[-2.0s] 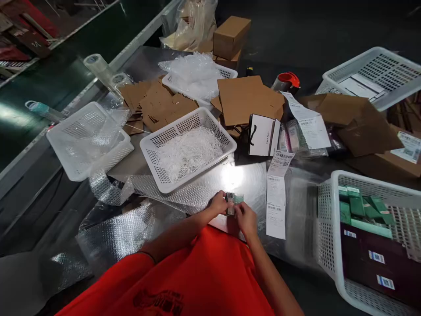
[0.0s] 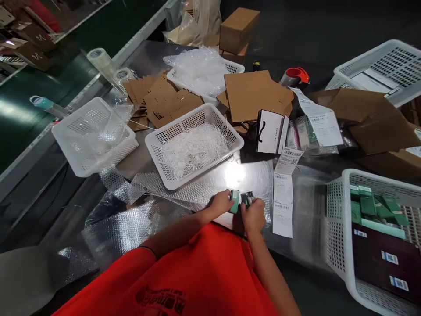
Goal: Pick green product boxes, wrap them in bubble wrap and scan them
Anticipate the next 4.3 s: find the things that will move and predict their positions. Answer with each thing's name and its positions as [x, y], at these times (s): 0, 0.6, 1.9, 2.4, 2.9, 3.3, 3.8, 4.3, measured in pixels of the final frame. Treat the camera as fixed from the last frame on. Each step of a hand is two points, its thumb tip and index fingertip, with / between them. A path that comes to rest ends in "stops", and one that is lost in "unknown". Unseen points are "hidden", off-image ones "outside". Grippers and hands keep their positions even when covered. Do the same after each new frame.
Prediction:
small dark sample bottle: [247, 199] [242, 195] [240, 195] [230, 194] [230, 199] [230, 200] [231, 201] [231, 196]
left hand: [230, 201]/[230, 196] [211, 201]/[218, 192] [221, 199]/[225, 194] [229, 198]/[230, 187] [231, 200]/[227, 186] [231, 202]/[228, 195] [233, 202]/[228, 196] [232, 195]/[229, 200]
right hand: [246, 203]/[252, 202] [232, 200]/[243, 200] [239, 201]/[240, 200] [231, 202]/[232, 201] [251, 206]/[254, 202] [270, 209]/[271, 206] [243, 205]/[246, 210] [229, 200]/[232, 204]

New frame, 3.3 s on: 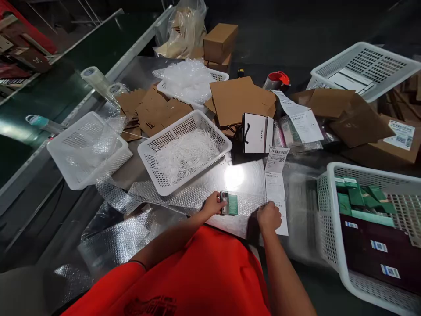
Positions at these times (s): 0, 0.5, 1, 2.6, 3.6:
green product box: [232, 205] [233, 200] [232, 198] [231, 198] [250, 200]
long bubble wrap strip: [197, 196] [193, 195] [185, 196] [193, 195] [207, 197]
left hand: [225, 203]/[222, 197] [227, 204]/[222, 197] [225, 196]/[222, 202] [222, 201]/[225, 201] [254, 204]/[249, 204]
right hand: [263, 207]/[264, 205] [235, 205]/[238, 210] [221, 202]/[225, 206] [225, 202]/[229, 204] [252, 203]/[253, 203]

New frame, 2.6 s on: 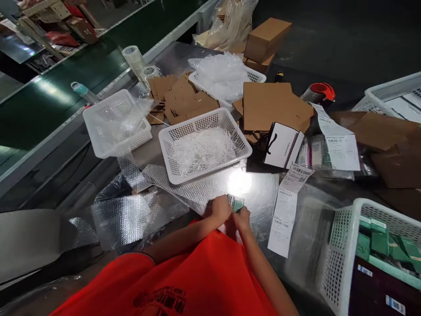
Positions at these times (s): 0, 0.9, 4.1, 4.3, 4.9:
green product box: [237, 204] [256, 211] [248, 210] [250, 211] [239, 204]
long bubble wrap strip: [201, 190] [211, 196] [202, 196] [201, 193] [196, 191]
left hand: [227, 204]/[230, 205] [260, 216]/[254, 215] [240, 207]/[239, 208] [241, 209]/[240, 209] [216, 204]/[220, 201]
right hand: [229, 206]/[233, 208] [257, 214]/[258, 215] [247, 209]/[252, 207] [249, 210]/[255, 208] [229, 206]/[246, 203]

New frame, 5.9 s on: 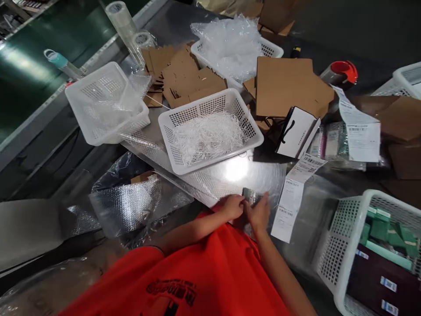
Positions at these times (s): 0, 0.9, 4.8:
green product box: [251, 197] [257, 199] [260, 206]
long bubble wrap strip: [204, 183] [204, 183] [195, 179]
left hand: [238, 204]/[243, 200] [216, 206]/[219, 195] [227, 198]/[234, 188]
right hand: [245, 200]/[264, 193] [247, 201]/[269, 200] [235, 201]/[232, 203]

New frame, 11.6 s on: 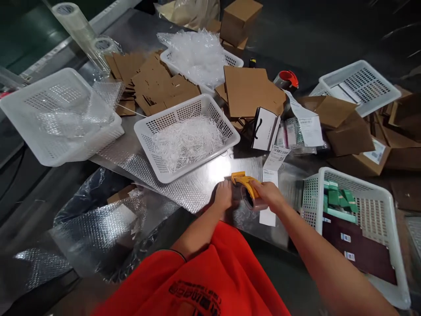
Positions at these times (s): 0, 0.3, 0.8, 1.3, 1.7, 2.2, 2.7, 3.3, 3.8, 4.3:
green product box: [236, 190] [241, 189] [240, 186] [238, 186] [235, 165] [234, 165] [232, 165] [235, 170] [244, 173] [241, 197]
yellow tape dispenser: hidden [260, 218] [251, 215] [251, 225] [245, 187] [244, 178] [245, 190] [244, 193] [256, 205] [291, 265]
left hand: [236, 199]/[231, 185] [230, 199]/[233, 179] [229, 206]/[237, 178] [230, 197]/[231, 179] [229, 178]/[233, 158] unknown

